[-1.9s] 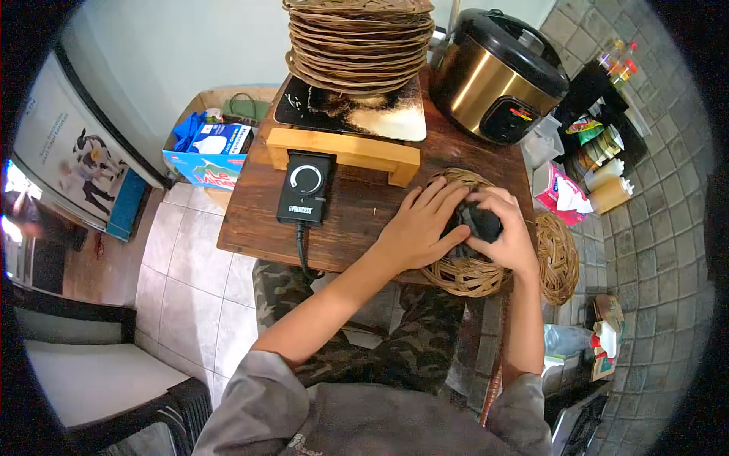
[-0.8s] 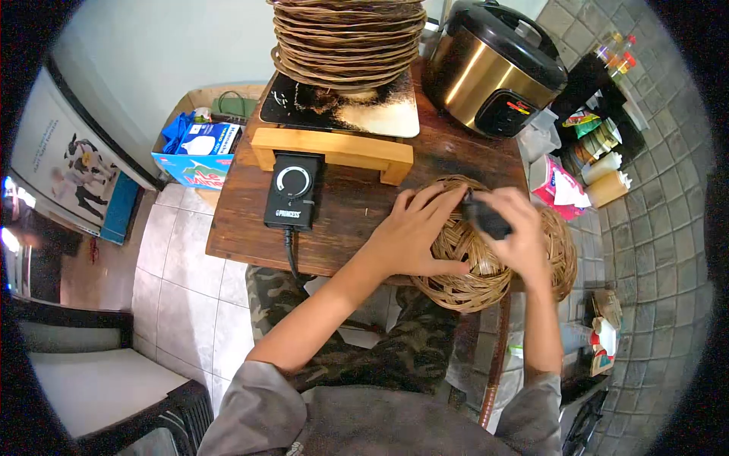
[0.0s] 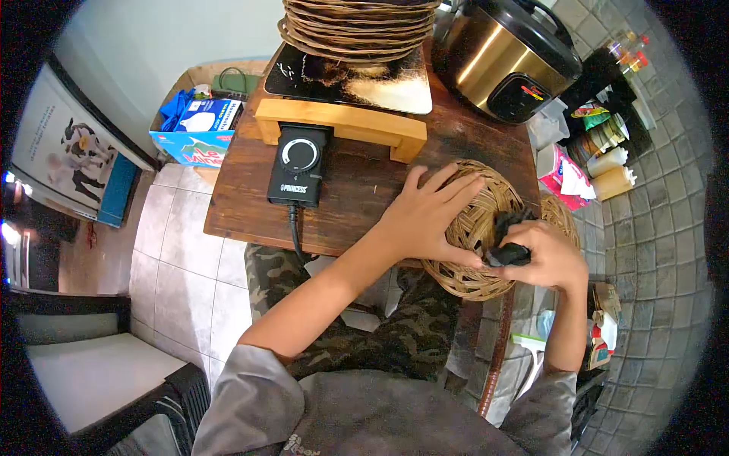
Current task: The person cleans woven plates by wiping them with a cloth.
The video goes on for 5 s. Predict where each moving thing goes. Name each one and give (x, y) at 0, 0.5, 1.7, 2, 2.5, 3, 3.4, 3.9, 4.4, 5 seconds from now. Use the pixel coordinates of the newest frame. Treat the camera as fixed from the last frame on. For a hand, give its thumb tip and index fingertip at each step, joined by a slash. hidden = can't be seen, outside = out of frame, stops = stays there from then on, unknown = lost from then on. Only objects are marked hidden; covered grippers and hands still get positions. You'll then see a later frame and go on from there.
round woven plate: (473, 230) (473, 220) (475, 225) (482, 227) (483, 235) (486, 230) stops
dark striped cloth: (509, 242) (503, 211) (520, 258) (521, 188) (525, 230) (496, 191) (502, 219) (517, 213) (526, 208) (517, 204)
left hand: (473, 266)/(480, 180) (477, 262)/(473, 174) (476, 261)/(478, 188) (479, 262)/(477, 190) (476, 268)/(484, 194) (480, 247)/(471, 181) (479, 237)/(474, 178) stops
right hand: (501, 274)/(503, 254) (496, 218)/(502, 194) (517, 267)/(513, 244) (517, 200)/(519, 177) (524, 243)/(521, 218) (493, 203)/(495, 180) (495, 234)/(493, 208) (513, 239)/(510, 211) (511, 223)/(513, 193) (507, 223)/(510, 197)

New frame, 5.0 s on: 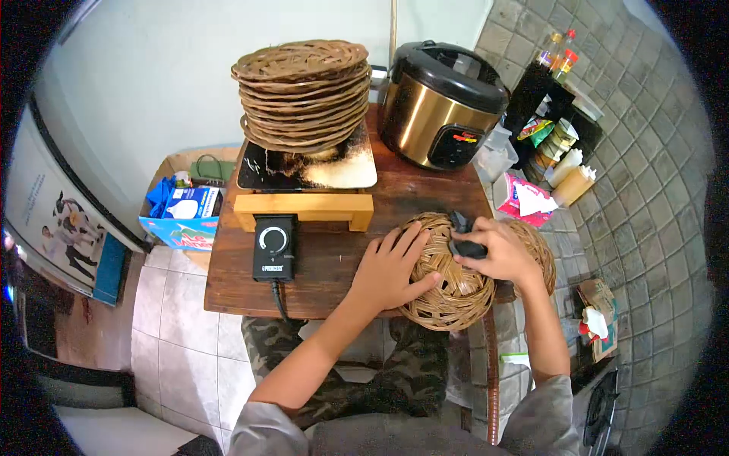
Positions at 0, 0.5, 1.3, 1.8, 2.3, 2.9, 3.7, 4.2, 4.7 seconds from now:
round woven plate: (445, 271) (447, 276) (447, 271) (448, 271) (446, 271) (444, 270) (455, 272) (452, 269) (442, 252)
dark striped cloth: (466, 242) (460, 241) (464, 242) (467, 243) (470, 242) (463, 256) (487, 241) (502, 271) (533, 277)
left hand: (434, 275)/(424, 231) (433, 277)/(422, 232) (436, 279)/(425, 232) (436, 280)/(426, 233) (437, 285)/(426, 233) (435, 290)/(425, 231) (438, 289)/(425, 230) (434, 287)/(425, 230) (424, 262)/(411, 219)
right hand: (459, 261)/(459, 237) (450, 257)/(450, 232) (450, 253)/(461, 235) (452, 250)/(465, 239) (456, 249)/(469, 237) (436, 280)/(442, 259) (480, 234)/(489, 229) (500, 273)/(504, 276) (566, 263)/(559, 257)

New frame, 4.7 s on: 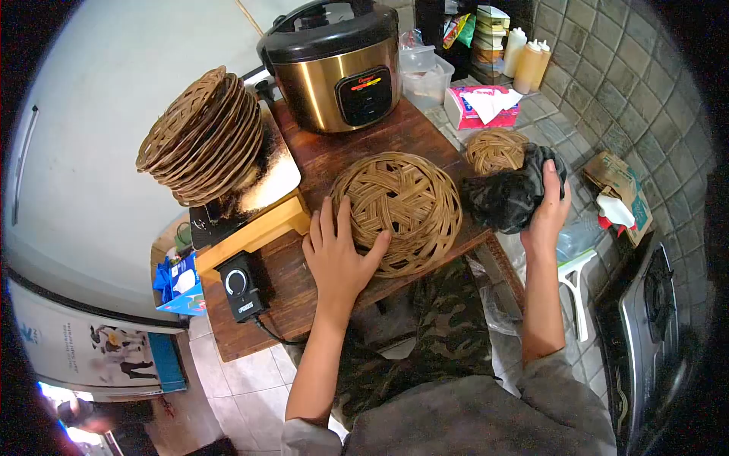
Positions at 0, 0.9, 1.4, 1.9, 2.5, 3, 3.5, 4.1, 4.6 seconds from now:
round woven plate: (395, 213) (386, 205) (385, 206) (383, 205) (384, 205) (401, 196) (398, 198) (393, 197) (384, 202)
dark striped cloth: (513, 194) (460, 230) (472, 227) (454, 248) (436, 295) (454, 241) (425, 254) (421, 260) (464, 236)
left hand: (381, 233)/(345, 198) (394, 240)/(348, 199) (392, 248)/(353, 203) (395, 246)/(356, 205) (395, 245)/(357, 206) (399, 251)/(383, 210) (393, 248)/(371, 215) (398, 253)/(379, 220) (393, 249)/(373, 208)
right hand: (543, 162)/(535, 157) (434, 252)/(444, 237) (463, 220)/(472, 210) (434, 259)/(443, 245) (405, 330)/(410, 309) (449, 218)/(464, 203) (424, 260)/(426, 238) (416, 267)/(420, 245) (455, 217)/(464, 200)

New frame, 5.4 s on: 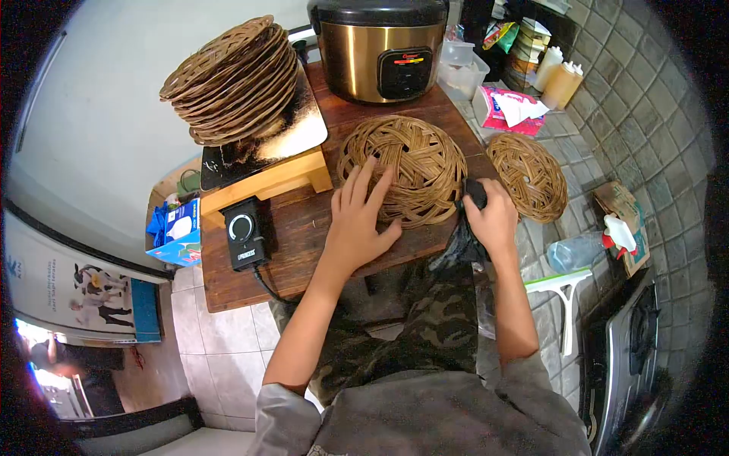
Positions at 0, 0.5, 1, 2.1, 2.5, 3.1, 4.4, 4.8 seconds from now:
round woven plate: (403, 170) (405, 168) (407, 168) (403, 165) (415, 148) (403, 148) (407, 153) (412, 152)
dark striped cloth: (467, 222) (433, 224) (461, 221) (467, 224) (445, 222) (471, 213) (455, 218) (461, 211)
left hand: (399, 224)/(399, 176) (406, 218)/(399, 175) (405, 219)/(401, 173) (397, 217)/(405, 178) (424, 200)/(435, 162) (420, 198)/(421, 148) (414, 209)/(413, 161) (403, 199)/(395, 150)
right hand: (466, 196)/(477, 184) (427, 229)/(437, 209) (455, 204)/(468, 193) (462, 198)/(473, 186) (432, 205)/(443, 189) (467, 173)/(472, 170) (442, 200)/(448, 184) (453, 183)/(462, 172)

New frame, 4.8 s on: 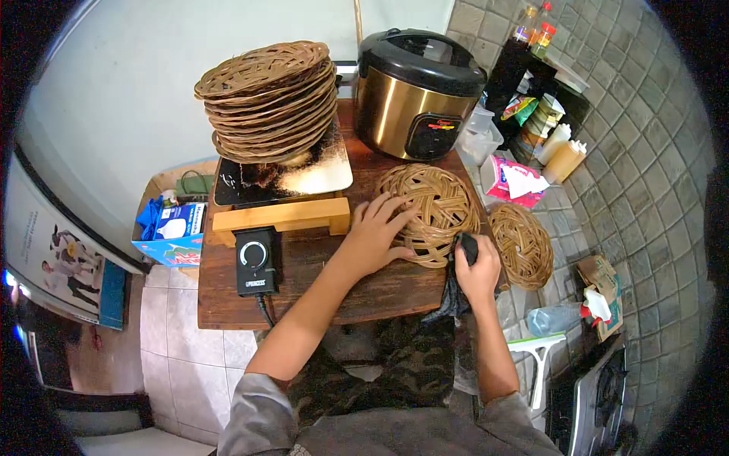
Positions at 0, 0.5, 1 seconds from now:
round woven plate: (428, 214) (413, 214) (421, 212)
left hand: (411, 256)/(413, 209) (437, 277)/(421, 233) (427, 270)/(421, 219)

